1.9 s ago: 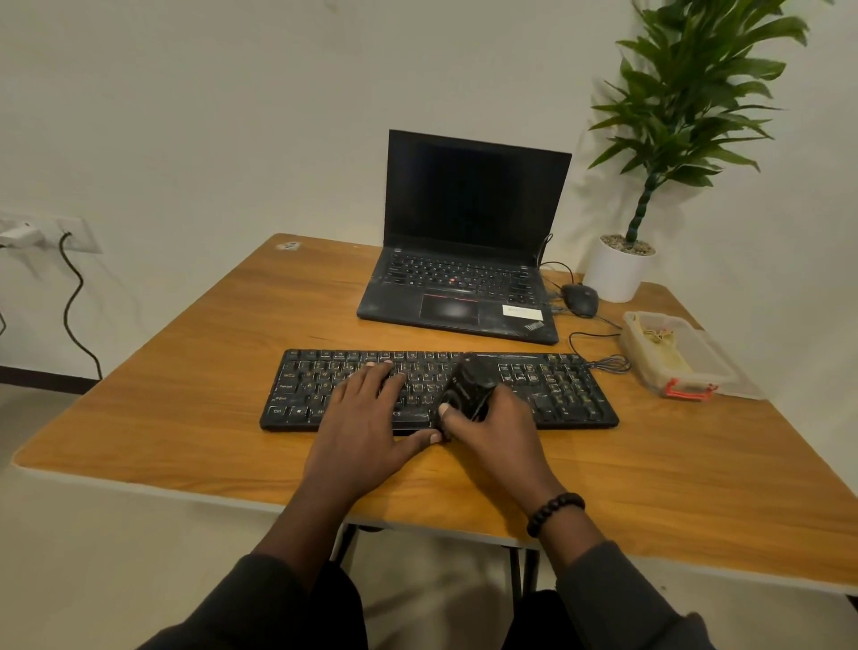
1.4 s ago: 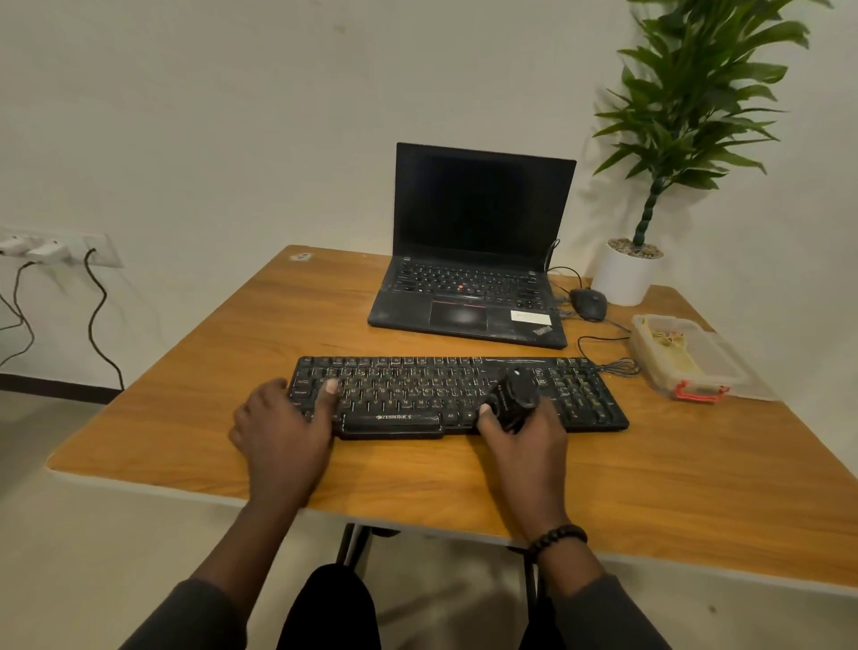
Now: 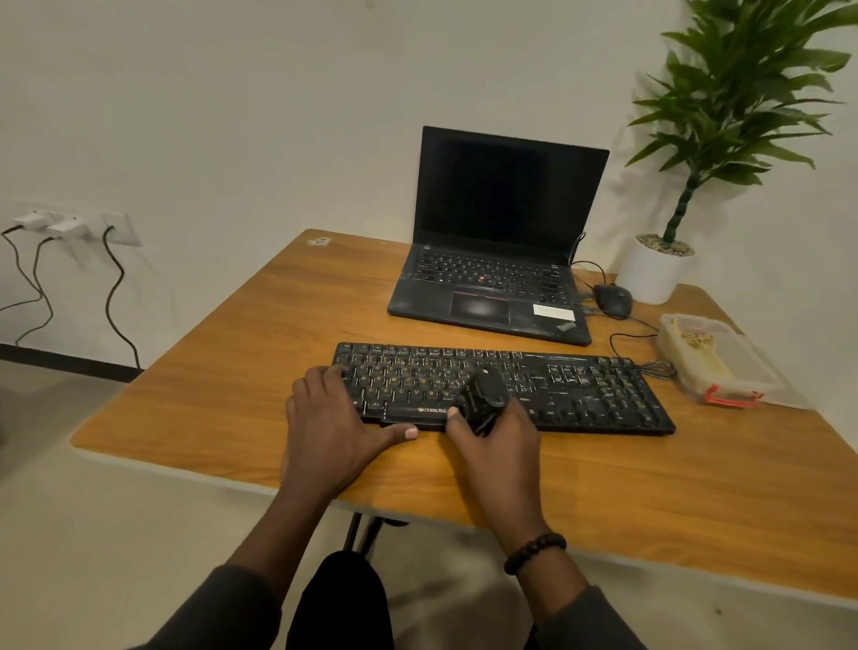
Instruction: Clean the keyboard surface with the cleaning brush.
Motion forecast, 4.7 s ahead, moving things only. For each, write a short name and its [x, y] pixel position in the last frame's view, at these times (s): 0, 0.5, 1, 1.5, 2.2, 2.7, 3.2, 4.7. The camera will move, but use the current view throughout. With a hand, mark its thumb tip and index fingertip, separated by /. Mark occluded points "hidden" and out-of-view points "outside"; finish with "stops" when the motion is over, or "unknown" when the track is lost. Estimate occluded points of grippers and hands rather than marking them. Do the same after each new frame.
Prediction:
black keyboard cleaning brush: [480, 401] [429, 389] [429, 384] [403, 393] [463, 417] [496, 385] [474, 392] [446, 371]
left hand: [417, 424]/[338, 374] [398, 429]/[337, 367] [400, 428]/[341, 364] [395, 426]/[340, 366] [401, 426]/[341, 363] [400, 428]/[344, 363] [401, 429]/[345, 365] [389, 430]/[344, 364]
right hand: [452, 406]/[464, 403] [405, 399]/[416, 394] [405, 393]/[421, 387] [383, 409]/[390, 402] [440, 440]/[443, 409] [471, 394]/[488, 383] [453, 388]/[454, 404] [422, 379]/[436, 366]

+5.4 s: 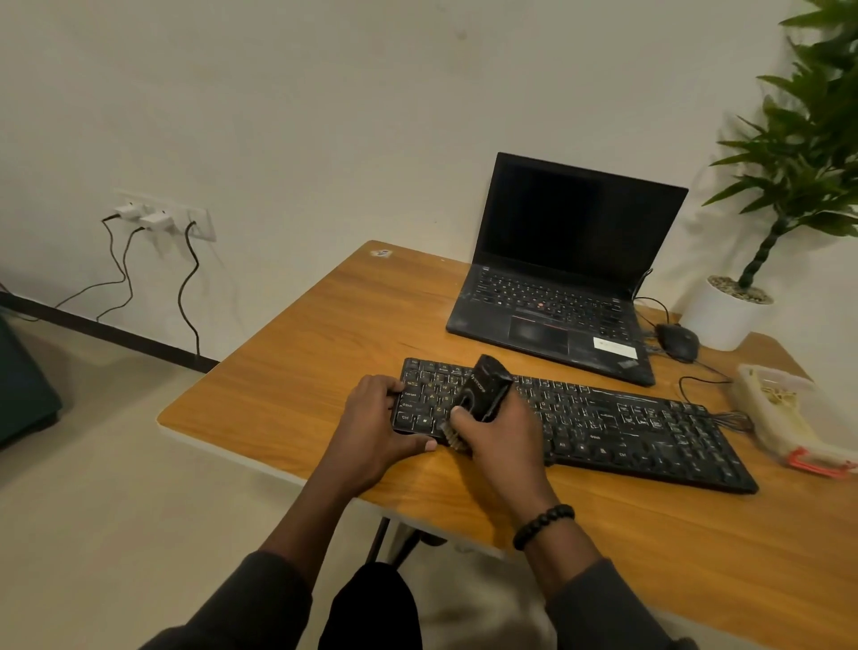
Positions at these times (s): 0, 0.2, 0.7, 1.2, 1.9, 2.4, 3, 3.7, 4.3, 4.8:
black keyboard cleaning brush: [479, 395] [484, 391] [456, 389] [457, 387] [444, 383] [414, 380] [428, 368] [464, 372] [474, 380] [486, 383]
left hand: [436, 442]/[403, 382] [437, 441]/[404, 382] [436, 441]/[403, 382] [436, 442]/[403, 383] [429, 439]/[403, 389] [430, 434]/[401, 387] [434, 428]/[396, 380] [435, 428]/[403, 389] [452, 440]/[428, 383] [448, 432]/[428, 387]
right hand: [453, 407]/[467, 394] [458, 400]/[476, 389] [431, 411]/[446, 384] [431, 403]/[448, 381] [418, 399]/[435, 373] [396, 403]/[405, 374] [409, 383]/[424, 358] [447, 384]/[460, 353] [459, 401]/[466, 362] [473, 402]/[477, 362]

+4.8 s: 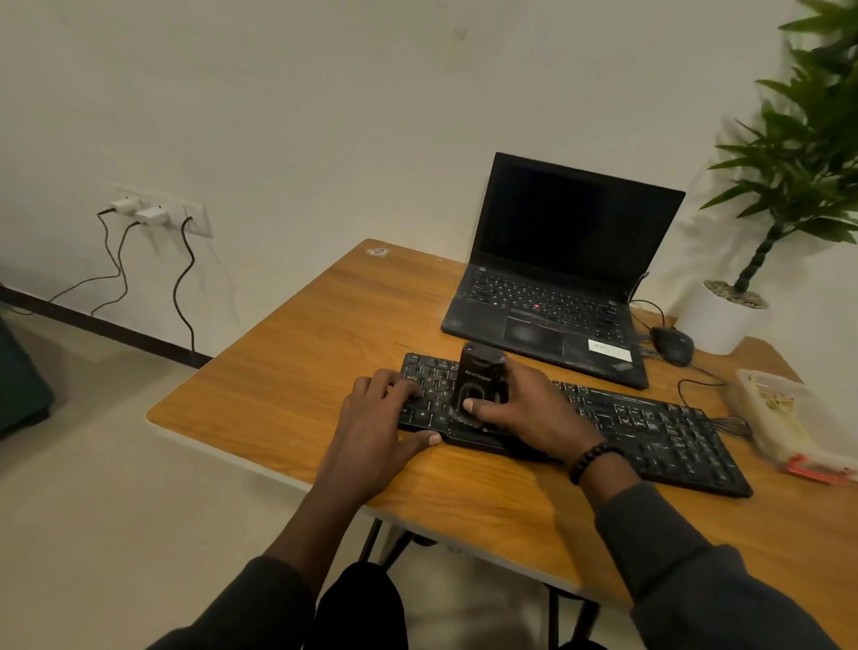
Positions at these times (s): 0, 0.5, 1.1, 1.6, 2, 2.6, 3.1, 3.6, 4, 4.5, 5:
black keyboard cleaning brush: [479, 383] [493, 385] [508, 385] [518, 390] [530, 386] [545, 388] [556, 384] [559, 390] [562, 397] [592, 385] [611, 385]
left hand: [440, 432]/[420, 387] [441, 431]/[420, 388] [440, 429]/[419, 389] [438, 429]/[418, 389] [440, 429]/[419, 388] [439, 429]/[419, 388] [438, 429]/[420, 389] [437, 429]/[420, 389] [437, 429]/[420, 389] [492, 439]/[465, 394] [560, 452]/[534, 406]
right hand: [465, 402]/[470, 363] [475, 402]/[484, 367] [491, 405]/[499, 373] [507, 403]/[516, 373] [511, 401]/[524, 372] [532, 403]/[544, 380] [538, 398]/[551, 372] [540, 406]/[551, 376] [548, 409]/[559, 383] [571, 396]/[587, 377] [594, 401]/[607, 376]

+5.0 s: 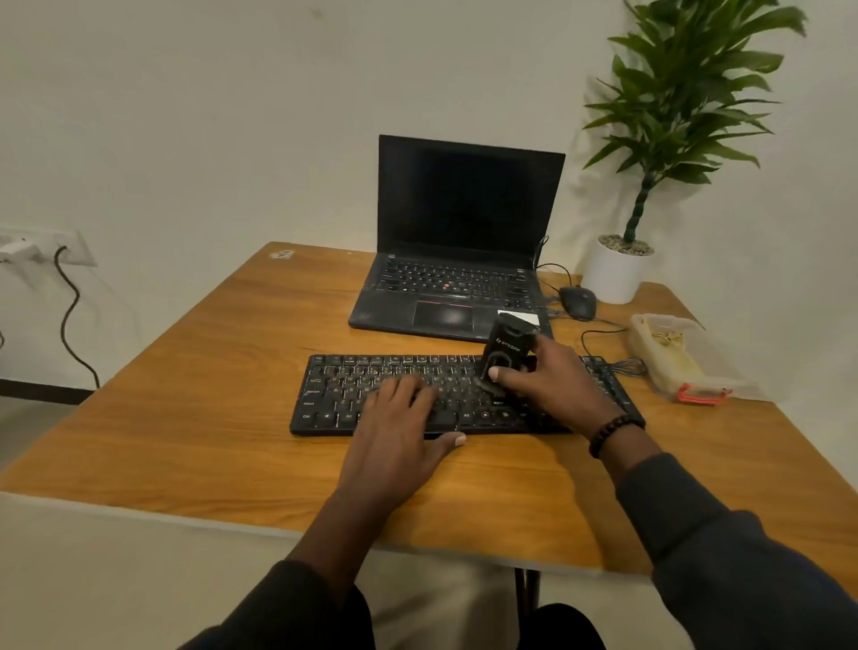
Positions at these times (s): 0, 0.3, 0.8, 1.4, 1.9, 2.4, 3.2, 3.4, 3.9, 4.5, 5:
black keyboard cleaning brush: [505, 354] [508, 356] [527, 368] [541, 364] [551, 361] [529, 354] [509, 365] [487, 372] [482, 360] [466, 366] [477, 372]
right hand: [490, 373]/[502, 345] [493, 376]/[504, 350] [510, 383]/[519, 353] [524, 380]/[537, 355] [530, 374]/[544, 349] [511, 370]/[525, 344] [492, 382]/[503, 354] [474, 384]/[482, 354] [468, 377]/[475, 346] [457, 382]/[461, 354] [469, 393]/[466, 357]

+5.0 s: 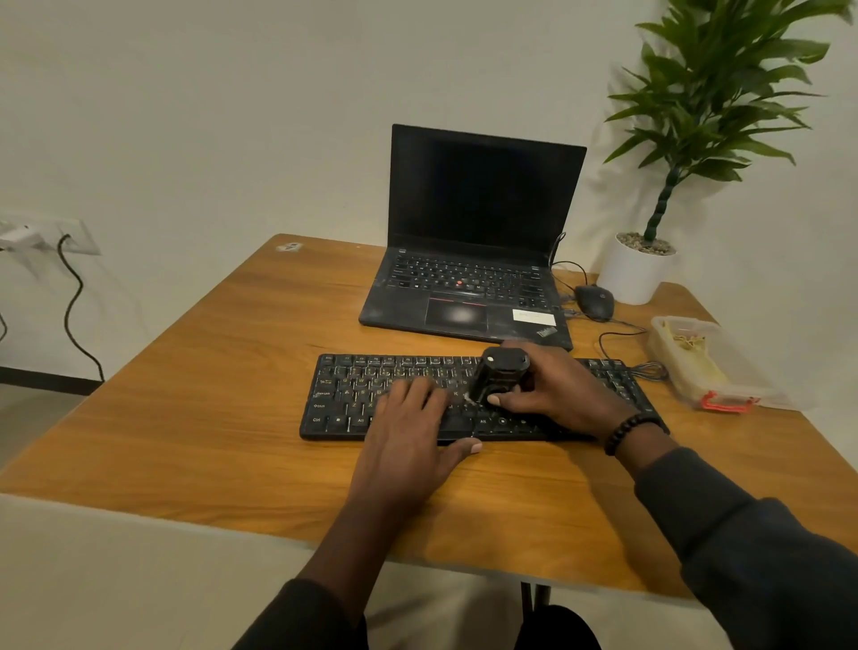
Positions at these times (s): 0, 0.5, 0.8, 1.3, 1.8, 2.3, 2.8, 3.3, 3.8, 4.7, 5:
black keyboard cleaning brush: [497, 377] [515, 362] [492, 368] [452, 365] [442, 351] [435, 349] [424, 353] [414, 366] [419, 347] [413, 362] [420, 356]
left hand: [483, 436]/[452, 395] [484, 435]/[452, 393] [464, 433]/[427, 391] [430, 440]/[397, 396] [431, 439]/[396, 393] [431, 438]/[396, 394] [432, 439]/[397, 396] [374, 430]/[325, 381] stops
right hand: [489, 398]/[485, 360] [504, 381]/[501, 343] [483, 388]/[483, 345] [443, 382]/[450, 354] [429, 375]/[436, 345] [421, 370]/[429, 339] [412, 374]/[418, 336] [402, 386]/[410, 356] [407, 366]/[410, 327] [407, 382]/[404, 352] [409, 378]/[411, 347]

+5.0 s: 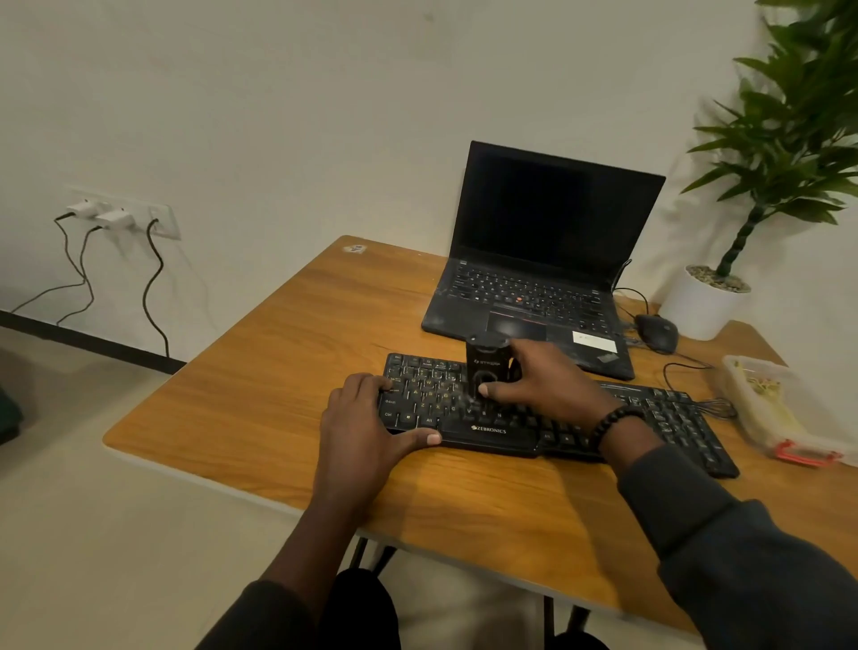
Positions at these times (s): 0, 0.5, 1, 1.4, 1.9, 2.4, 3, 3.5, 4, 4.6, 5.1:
black keyboard cleaning brush: [489, 367] [468, 362] [449, 356] [459, 372] [463, 354] [438, 354] [406, 351] [409, 341] [408, 355] [431, 318] [434, 322]
left hand: [440, 432]/[391, 379] [439, 431]/[391, 380] [440, 430]/[391, 379] [441, 431]/[390, 379] [440, 430]/[392, 380] [442, 430]/[392, 379] [420, 409]/[374, 381] [420, 407]/[380, 383] [411, 405]/[382, 387] stops
right hand: [477, 387]/[480, 357] [462, 383]/[464, 352] [438, 374]/[445, 344] [449, 391]/[454, 360] [456, 374]/[455, 343] [426, 373]/[432, 343] [397, 370]/[399, 339] [397, 359]/[406, 331] [398, 372]/[404, 342] [417, 322]/[416, 330] [420, 330]/[419, 336]

